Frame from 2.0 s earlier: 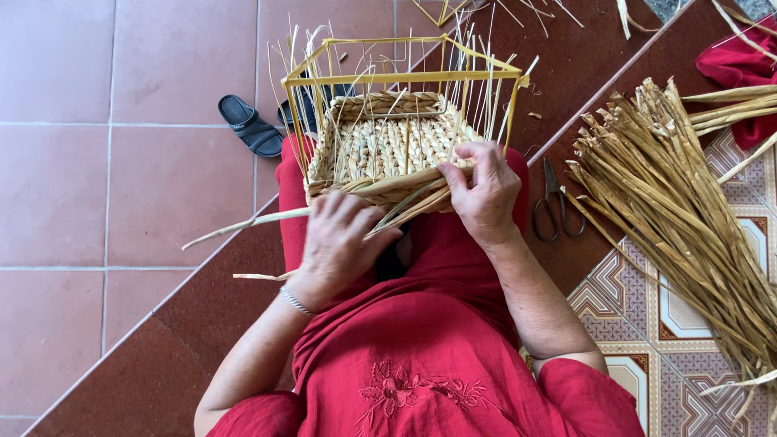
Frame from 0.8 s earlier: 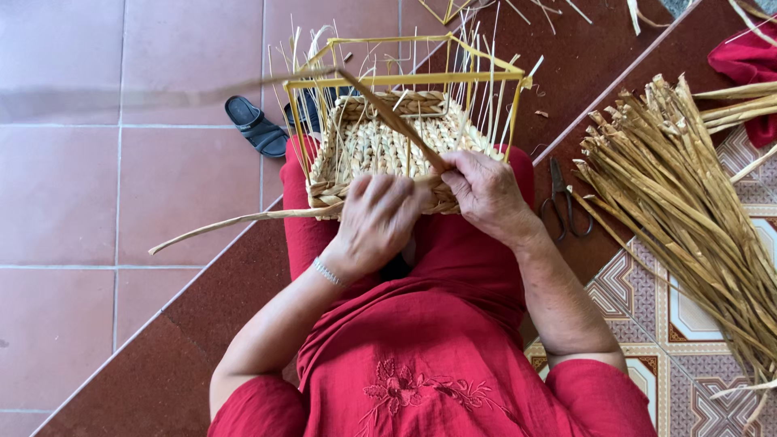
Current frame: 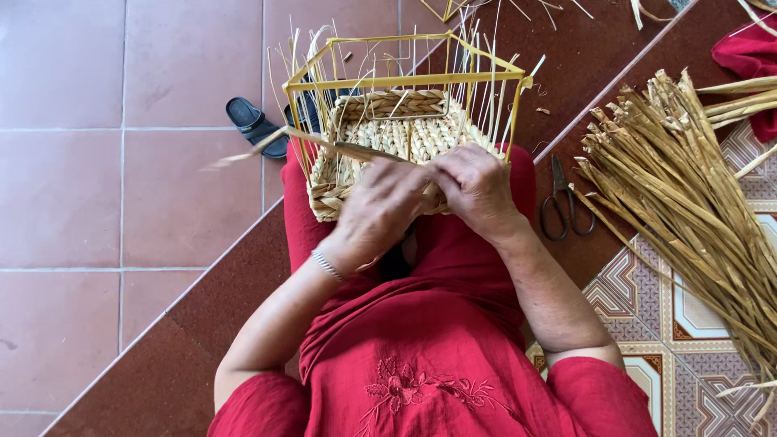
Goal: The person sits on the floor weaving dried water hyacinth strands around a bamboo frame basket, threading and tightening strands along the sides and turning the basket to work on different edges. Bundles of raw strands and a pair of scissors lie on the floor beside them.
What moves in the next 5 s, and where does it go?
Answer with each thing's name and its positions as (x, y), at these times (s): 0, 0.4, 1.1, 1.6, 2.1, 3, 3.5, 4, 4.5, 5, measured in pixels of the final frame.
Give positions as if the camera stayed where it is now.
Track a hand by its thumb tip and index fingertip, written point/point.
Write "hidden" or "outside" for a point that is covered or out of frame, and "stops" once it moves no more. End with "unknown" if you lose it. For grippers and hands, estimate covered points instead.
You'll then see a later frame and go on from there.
woven basket with yellow frame: (404, 134) (407, 134) (406, 152) (406, 151) (407, 143) (402, 154) (414, 148) (429, 140) (417, 133) (415, 131)
dried water hyacinth strand: (628, 245) (628, 245) (628, 245) (628, 245) (628, 245) (628, 245) (679, 271) (441, 237) (188, 238) (372, 181)
left hand: (418, 198)/(425, 174) (377, 199)/(374, 189) (348, 196)/(328, 196) (339, 200)/(325, 202) (353, 191)/(336, 193) (334, 200)/(322, 200) (331, 205)/(315, 187) (391, 214)/(413, 212) (72, 228)/(48, 217) (435, 187)/(432, 177)
right hand: (429, 169)/(431, 164) (429, 164)/(435, 168) (612, 162)/(611, 165) (593, 192)/(596, 191) (456, 162)/(457, 152) (605, 190)/(605, 191) (596, 219)/(599, 219) (441, 252)/(441, 241) (445, 180)/(447, 165) (452, 189)/(456, 184)

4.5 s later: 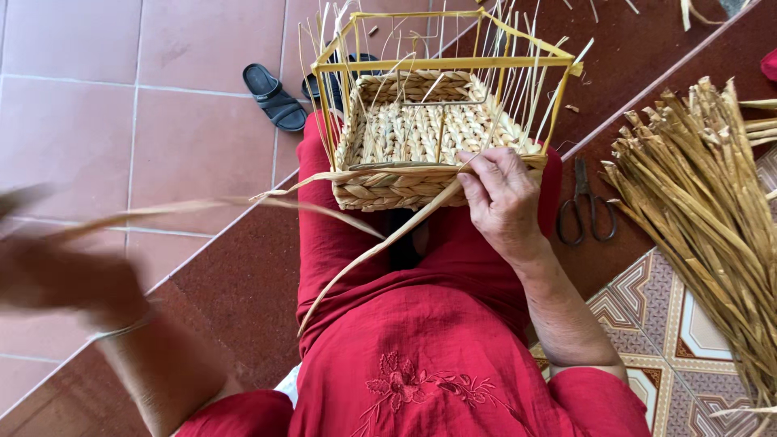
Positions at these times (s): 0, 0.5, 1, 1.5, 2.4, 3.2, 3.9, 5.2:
dried water hyacinth strand: (182, 209) (369, 172) (398, 174) (287, 215) (475, 35) (525, 59) (423, 126) (285, 180)
left hand: (51, 188)/(25, 175) (449, 181)/(447, 170) (448, 192)/(450, 168) (379, 205)/(391, 180) (434, 133)/(444, 113) (421, 135)/(416, 128) (365, 172)/(369, 136) (245, 164)/(261, 160)
right hand: (461, 175)/(464, 158) (467, 185)/(472, 181) (462, 161)/(469, 153) (456, 161)/(448, 157) (427, 155)/(446, 155) (444, 152)/(457, 121) (441, 150)/(447, 143) (427, 151)/(450, 129)

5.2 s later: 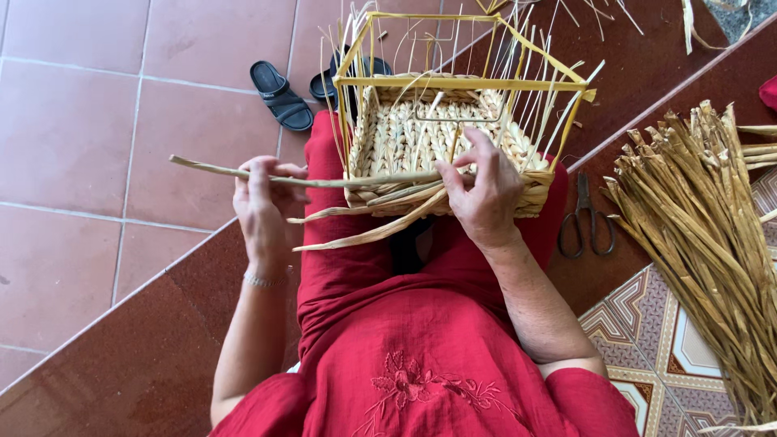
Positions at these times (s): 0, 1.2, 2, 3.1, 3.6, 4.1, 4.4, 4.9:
dried water hyacinth strand: (310, 182) (290, 196) (302, 209) (290, 239) (316, 246) (304, 228) (300, 216) (315, 83)
left hand: (257, 163)/(272, 160) (405, 192)/(412, 173) (409, 170)/(400, 170) (371, 191)/(370, 151) (367, 213)/(367, 206) (416, 230)/(389, 194) (389, 199)/(390, 189) (393, 183)/(391, 177)
right hand: (438, 160)/(462, 140) (442, 175)/(438, 161) (447, 169)/(445, 159) (424, 183)/(424, 173) (424, 164)/(436, 172) (421, 161)/(417, 149) (419, 183)/(409, 168) (420, 174)/(421, 164)

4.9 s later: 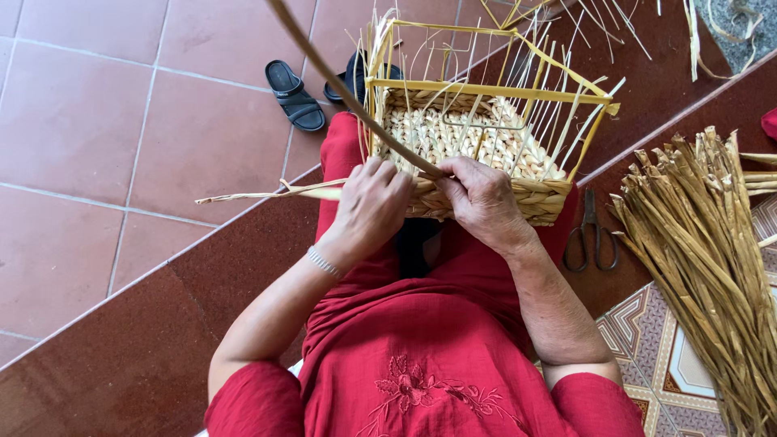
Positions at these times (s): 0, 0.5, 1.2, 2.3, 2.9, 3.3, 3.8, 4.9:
woven basket with yellow frame: (476, 134) (476, 133) (477, 134) (478, 158) (480, 153) (484, 164) (445, 164) (496, 143)
dried water hyacinth strand: (340, 85) (358, 86) (309, 168) (383, 197) (380, 192) (378, 200) (353, 201) (366, 189)
left hand: (407, 188)/(406, 182) (408, 172)/(402, 171) (375, 186)/(364, 172) (369, 195)/(365, 199) (372, 190)/(367, 193) (358, 199)/(355, 203) (332, 205)/(332, 202) unknown
right hand: (437, 181)/(438, 171) (439, 178)/(437, 169) (412, 185)/(420, 181) (568, 189)/(586, 179) (453, 192)/(462, 182) (487, 223)/(497, 206) (625, 258)/(637, 253) (458, 186)/(464, 169)

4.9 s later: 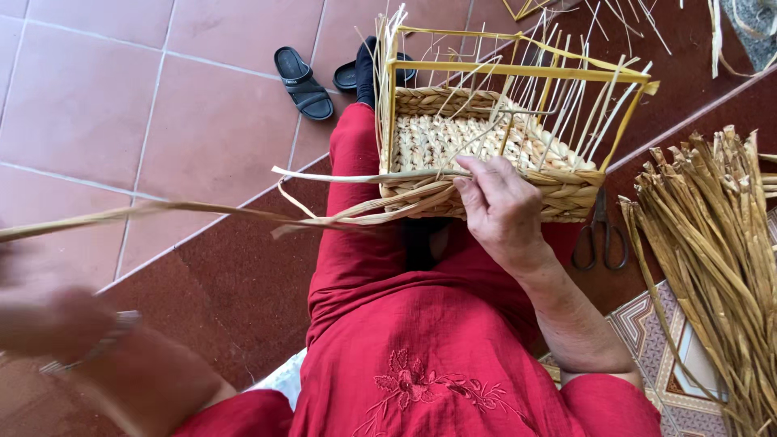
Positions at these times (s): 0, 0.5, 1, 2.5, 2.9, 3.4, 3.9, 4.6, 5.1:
dried water hyacinth strand: (358, 178) (316, 171) (324, 172) hidden hidden hidden hidden hidden hidden
dried water hyacinth strand: hidden (299, 188) (300, 184) (419, 46) (318, 66) hidden hidden hidden hidden
right hand: (454, 178)/(461, 160) (441, 182)/(448, 179) (442, 189)/(451, 186) (440, 177)/(441, 168) (438, 172)/(437, 166) (421, 176)/(418, 170) (417, 165)/(425, 172) (410, 183)/(402, 172) (396, 198)/(395, 181)

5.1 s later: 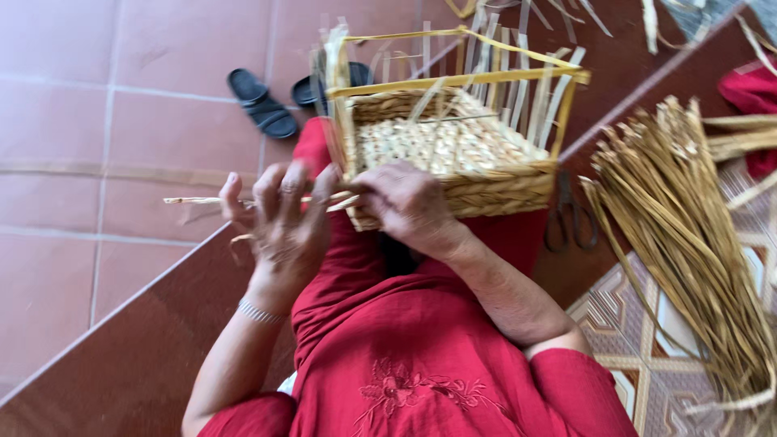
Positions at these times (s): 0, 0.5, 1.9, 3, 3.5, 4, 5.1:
woven basket with yellow frame: (449, 134) (451, 123) (446, 124) (451, 128) (448, 124) (442, 121) (423, 36)
left hand: (314, 198)/(326, 178) (354, 181)/(347, 160) (286, 170)/(281, 172) (252, 198)/(263, 202) (341, 187)/(335, 179) (355, 209)/(338, 198) (288, 142)/(273, 126)
right hand: (361, 200)/(357, 183) (376, 157)/(383, 135) (345, 164)/(352, 155) (415, 177)/(411, 165) (413, 166)/(415, 159) (367, 166)/(362, 158) (498, 10)/outside

